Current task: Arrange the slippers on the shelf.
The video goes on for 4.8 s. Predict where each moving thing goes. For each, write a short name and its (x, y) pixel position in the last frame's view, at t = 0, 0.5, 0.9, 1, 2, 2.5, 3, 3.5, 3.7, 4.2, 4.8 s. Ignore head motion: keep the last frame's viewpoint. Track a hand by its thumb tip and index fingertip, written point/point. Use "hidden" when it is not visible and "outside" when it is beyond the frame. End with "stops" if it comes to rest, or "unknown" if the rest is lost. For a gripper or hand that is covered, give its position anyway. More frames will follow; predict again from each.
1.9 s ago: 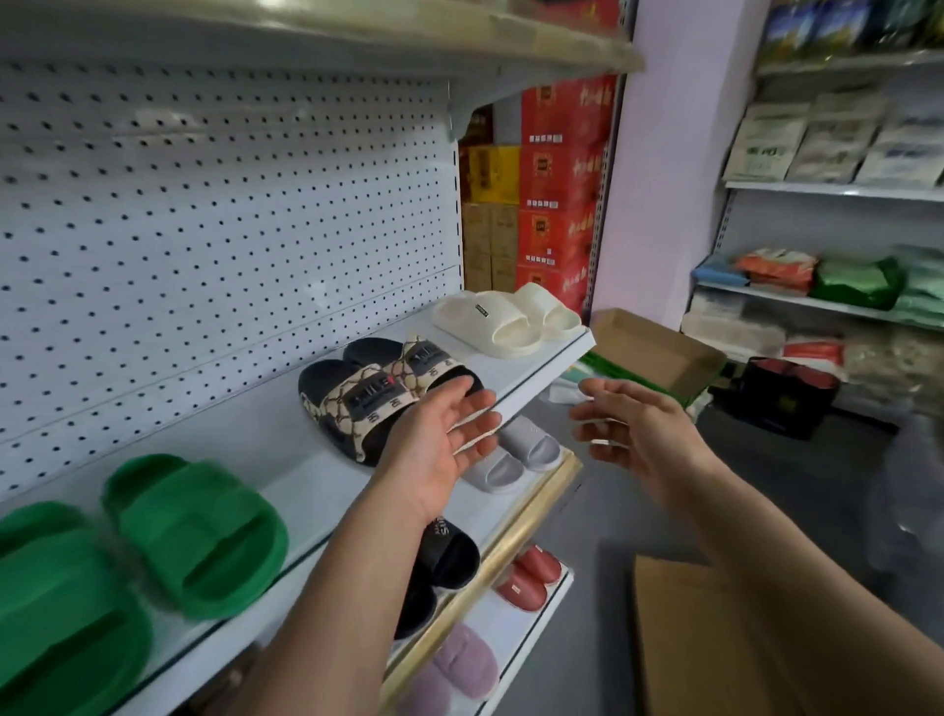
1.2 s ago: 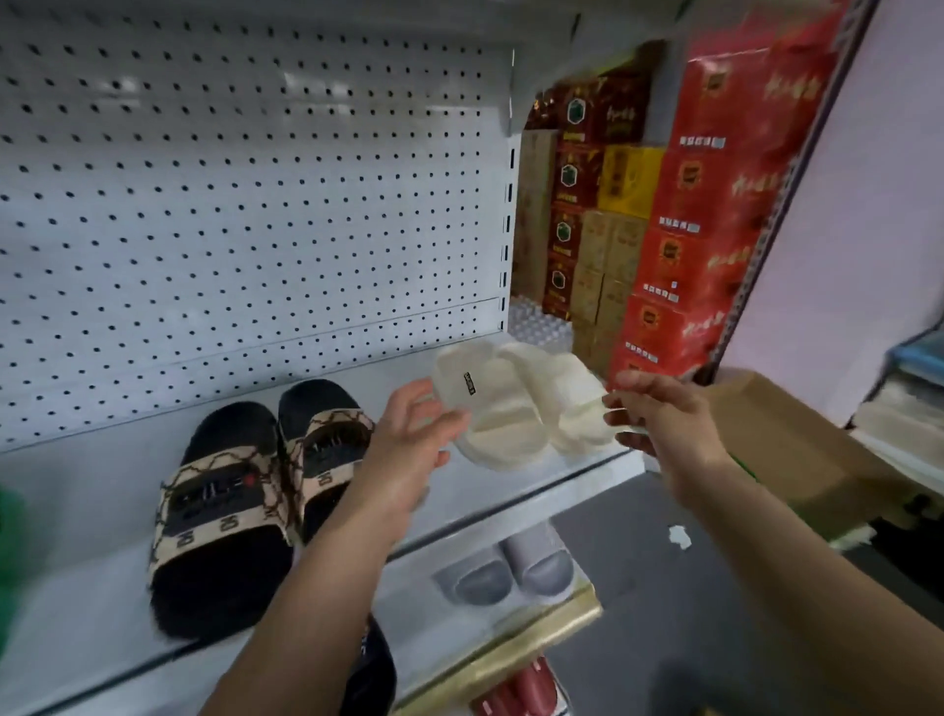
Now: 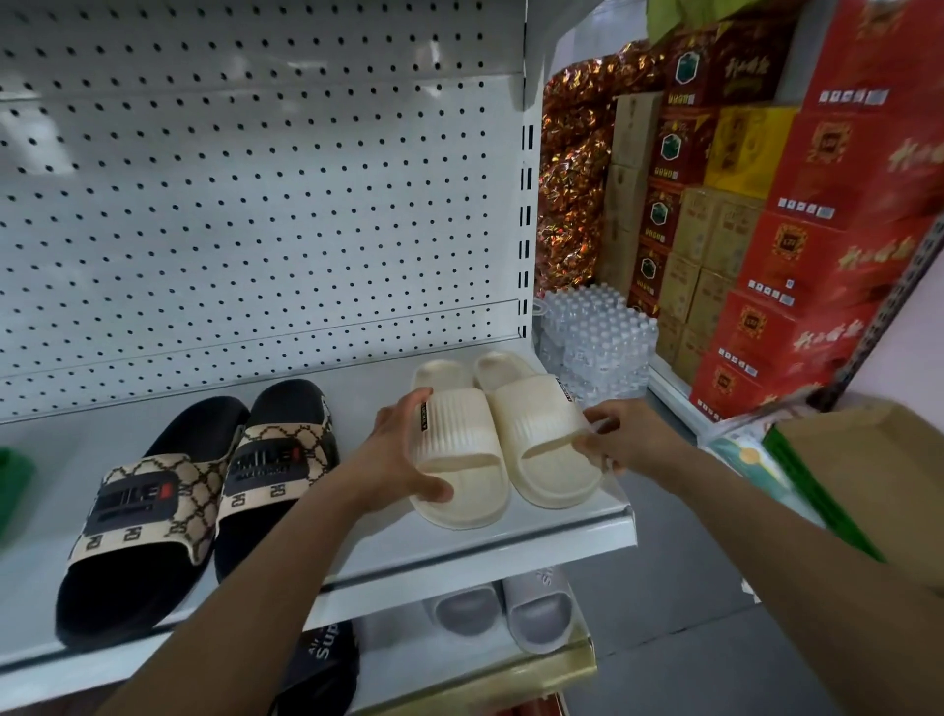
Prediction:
cream slide sandal: (456, 443) (458, 441) (459, 435) (459, 436) (483, 416) stops
cream slide sandal: (537, 428) (533, 419) (533, 417) (534, 418) (510, 418) stops
black slide with beige patterned strap: (152, 514) (152, 514) (152, 514) (152, 514) (161, 512) (199, 474) (207, 469) (206, 470) (209, 470) (185, 472) (185, 473)
black slide with beige patterned strap: (274, 472) (274, 472) (274, 472) (274, 472) (274, 472) (288, 455) (287, 453) (288, 455) (292, 456) (274, 458) (282, 458)
left hand: (449, 497)/(431, 389) (459, 502)/(421, 385) (468, 523)/(427, 382) (466, 520)/(427, 383) (160, 577)/(145, 445) (169, 514)/(161, 425) (166, 513)/(169, 418) (157, 525)/(163, 419) (156, 530)/(163, 420) (131, 527)/(108, 437) outside
right hand: (576, 443)/(579, 424) (574, 429)/(571, 416) (574, 428)/(572, 417) (573, 428)/(571, 414) (280, 516)/(294, 410) (305, 472)/(316, 411) (303, 465)/(310, 413) (310, 485)/(315, 457) (317, 488)/(320, 460) (301, 465)/(285, 427) outside

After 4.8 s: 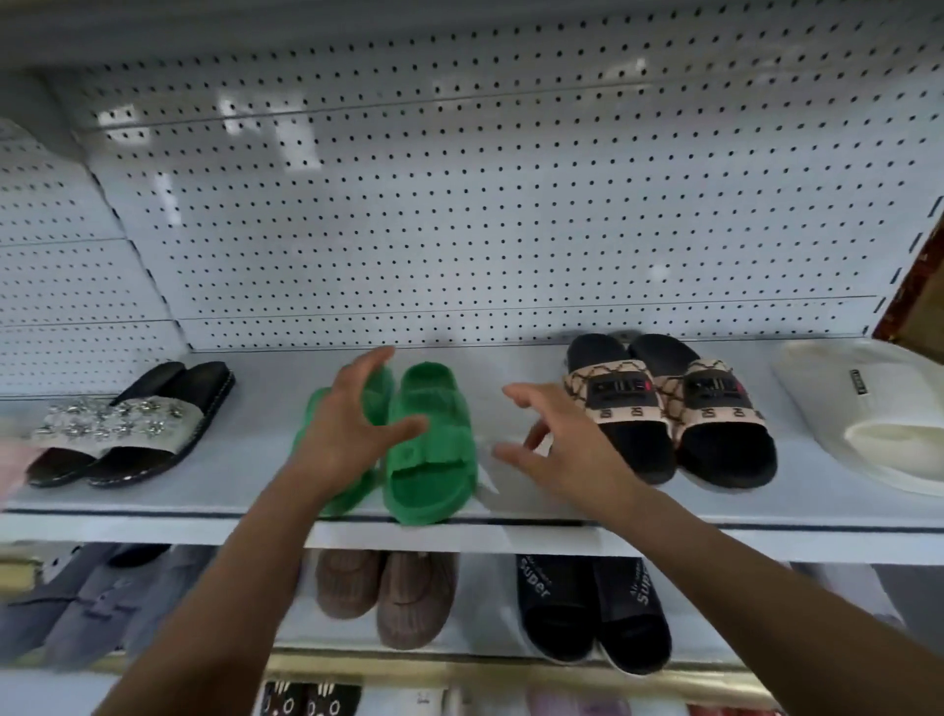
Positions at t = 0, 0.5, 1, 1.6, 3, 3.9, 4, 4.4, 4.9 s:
black slide with beige patterned strap: (617, 402) (617, 402) (617, 402) (617, 402) (617, 402) (618, 406) (601, 407) (570, 410) (573, 405)
black slide with beige patterned strap: (706, 406) (706, 406) (706, 406) (706, 406) (706, 406) (694, 407) (682, 411) (649, 411) (652, 406)
bright green slide sandal: (336, 440) (358, 426) (379, 407) (379, 406) (320, 419) stops
bright green slide sandal: (429, 441) (437, 435) (457, 412) (453, 410) (394, 416) stops
left hand: (427, 425)/(393, 347) (349, 479)/(349, 374) (373, 454)/(371, 356) (371, 455)/(364, 358) (344, 406)/(337, 340) (637, 457)/(607, 369) (625, 460)/(596, 372) (588, 462)/(563, 374) (823, 443)/(795, 341)
right hand: (493, 444)/(502, 384) (428, 461)/(451, 383) (449, 434)/(473, 366) (447, 438)/(475, 368) (429, 429)/(447, 385) (693, 394)/(711, 368) (680, 401)/(696, 372) (650, 408)/(669, 365) (871, 372)/(863, 346)

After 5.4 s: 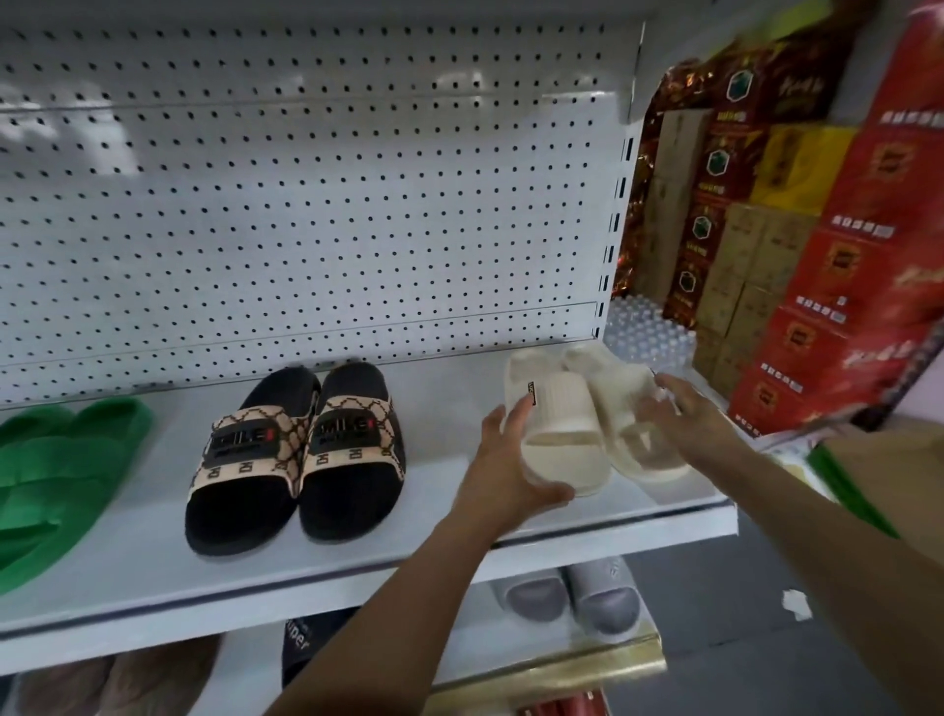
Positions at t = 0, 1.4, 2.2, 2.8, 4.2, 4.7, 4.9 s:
cream slide sandal: (558, 421) (329, 458) hidden hidden hidden hidden hidden
left hand: (575, 497)/(527, 394) outside outside outside outside outside outside
right hand: (642, 397)/(648, 378) (35, 514)/(24, 500) outside outside outside outside outside

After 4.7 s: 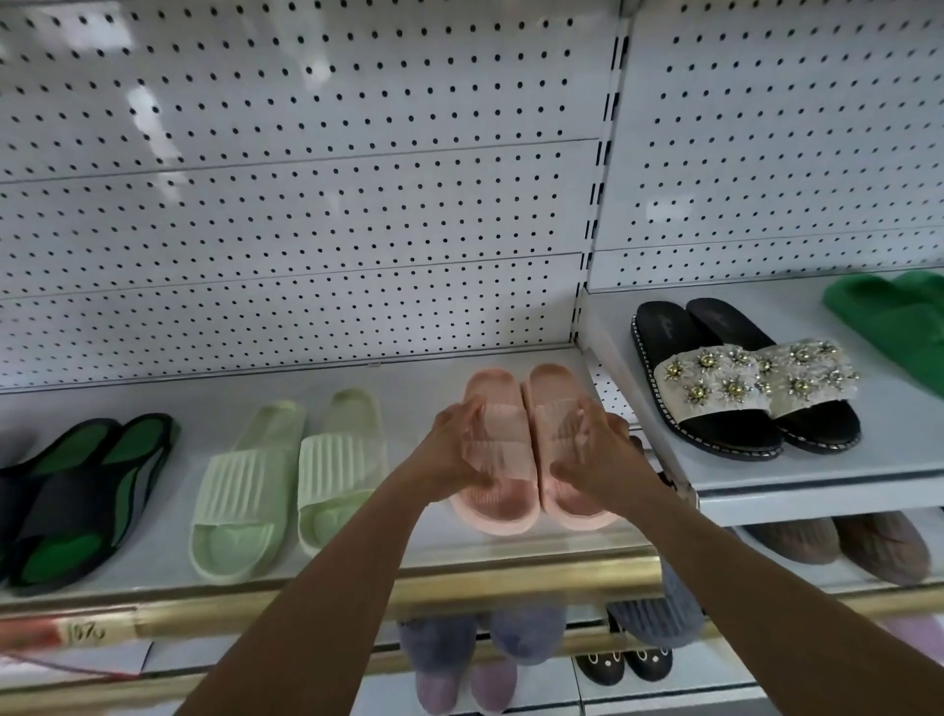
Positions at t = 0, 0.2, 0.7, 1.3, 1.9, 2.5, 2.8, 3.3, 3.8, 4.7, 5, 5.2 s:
pink slide sandal: (568, 444) (568, 444) (574, 421) stops
pale green slide sandal: (245, 492) (245, 492) (245, 492) (273, 470) (285, 456) stops
black slide with green insole: (32, 480) (32, 480) (32, 480) (32, 480) (32, 480) (32, 480) (32, 480) (32, 480) (27, 505) (94, 469) (91, 469) (68, 471)
black slide with green insole: (93, 502) (93, 502) (93, 502) (93, 502) (93, 502) (93, 502) (93, 502) (93, 502) (93, 502) (157, 466) (158, 466) (137, 469)
left hand: (498, 493)/(477, 400) (500, 484)/(454, 385) (307, 484)/(269, 398) (261, 503)/(261, 425) (270, 487)/(273, 413) (271, 491)/(272, 417) (271, 490)/(271, 416) (201, 497)/(187, 443) outside (34, 520)/(49, 446) (16, 514)/(35, 450) outside
right hand: (558, 473)/(572, 412) (561, 473)/(574, 425) (393, 444)/(411, 404) (310, 496)/(355, 418) (323, 490)/(357, 416) (325, 493)/(358, 420) (327, 491)/(361, 418) (317, 471)/(332, 420) (68, 549)/(104, 472) (130, 526)/(143, 451) (128, 524)/(149, 457) (95, 519)/(120, 459)

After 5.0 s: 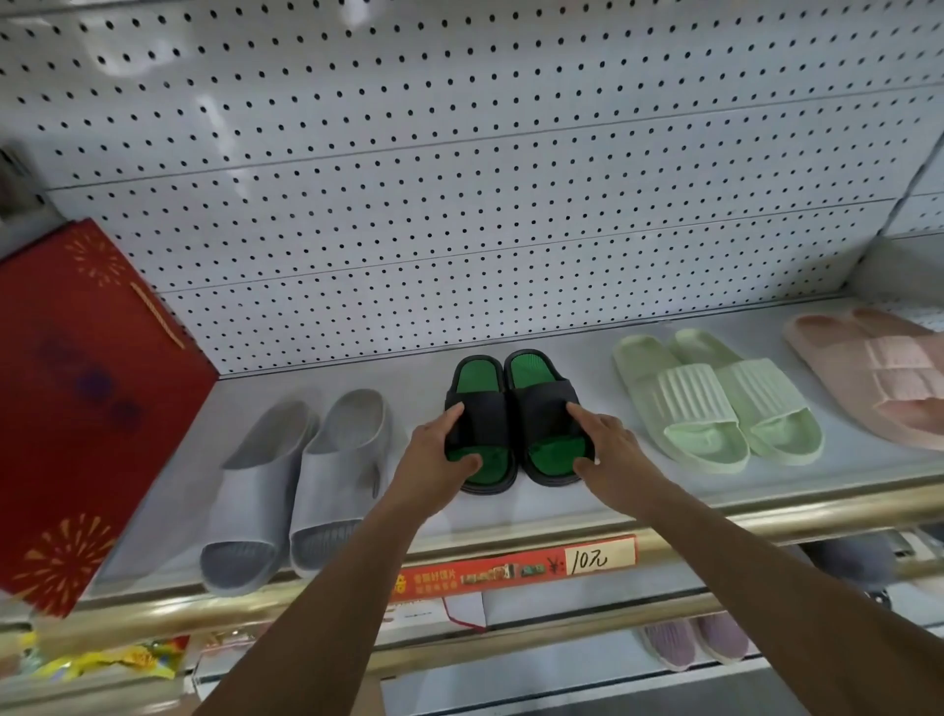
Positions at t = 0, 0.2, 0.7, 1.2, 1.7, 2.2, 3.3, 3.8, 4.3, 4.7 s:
gray slide sandal: (257, 495) (257, 495) (257, 495) (259, 490) (278, 447) (269, 448) (259, 483) hidden hidden hidden
gray slide sandal: (339, 478) (339, 478) (339, 478) (348, 477) (363, 435) (365, 434) (365, 433) (365, 433) hidden hidden
left hand: (477, 458)/(459, 402) (475, 454)/(450, 407) (352, 491)/(328, 443) (271, 544)/(262, 454) (298, 479)/(280, 412) (293, 479)/(279, 414) (572, 587)/(582, 564) outside (909, 618)/(908, 604) (836, 568)/(817, 556)
right hand: (582, 462)/(570, 402) (575, 455)/(575, 400) (476, 502)/(466, 453) (315, 556)/(354, 453) (330, 492)/(373, 423) (344, 492)/(372, 419) (668, 603)/(649, 578) outside outside outside

